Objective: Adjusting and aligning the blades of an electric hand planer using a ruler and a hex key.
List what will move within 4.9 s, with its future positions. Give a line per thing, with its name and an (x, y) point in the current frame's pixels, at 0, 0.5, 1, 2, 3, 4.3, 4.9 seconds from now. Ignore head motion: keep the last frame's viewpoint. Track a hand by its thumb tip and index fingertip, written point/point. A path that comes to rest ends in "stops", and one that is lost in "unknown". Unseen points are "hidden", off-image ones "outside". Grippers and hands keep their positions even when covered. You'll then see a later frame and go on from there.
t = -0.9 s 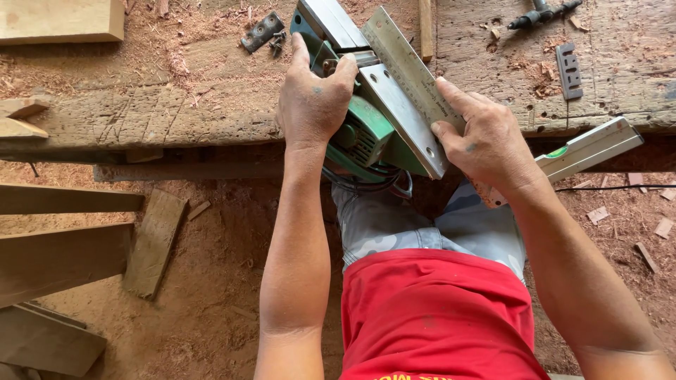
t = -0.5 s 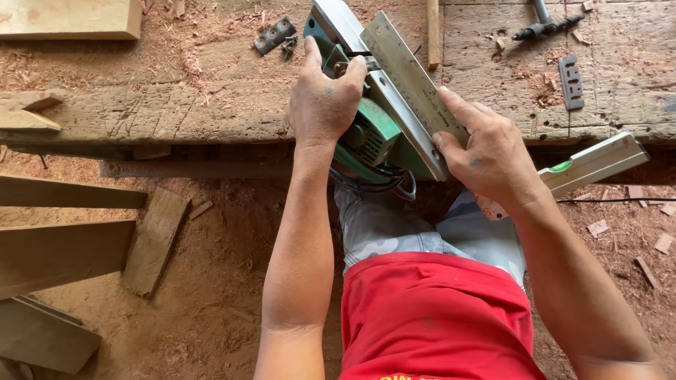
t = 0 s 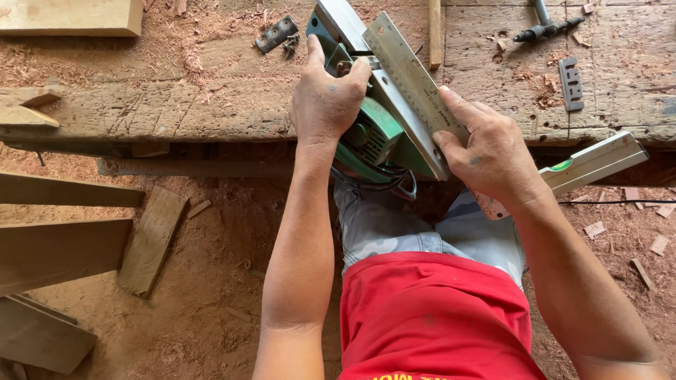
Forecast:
green electric hand planer: (374, 108) (373, 103) (372, 101) (386, 200) (394, 190) (389, 190) (386, 187)
metal try square ruler: (435, 112) (602, 53) (595, 49) stops
left hand: (360, 68)/(305, 39) (353, 66)/(298, 38) (345, 65)/(294, 41) (350, 173)/(349, 143) (401, 195)/(402, 170) (409, 194)/(406, 177) (408, 204)/(413, 182)
right hand: (439, 135)/(443, 86) (591, 57)/(616, 12) (445, 129)/(427, 118) (450, 259)/(435, 234) (421, 164)/(418, 154) (437, 200)/(430, 185) (429, 211)/(424, 189)

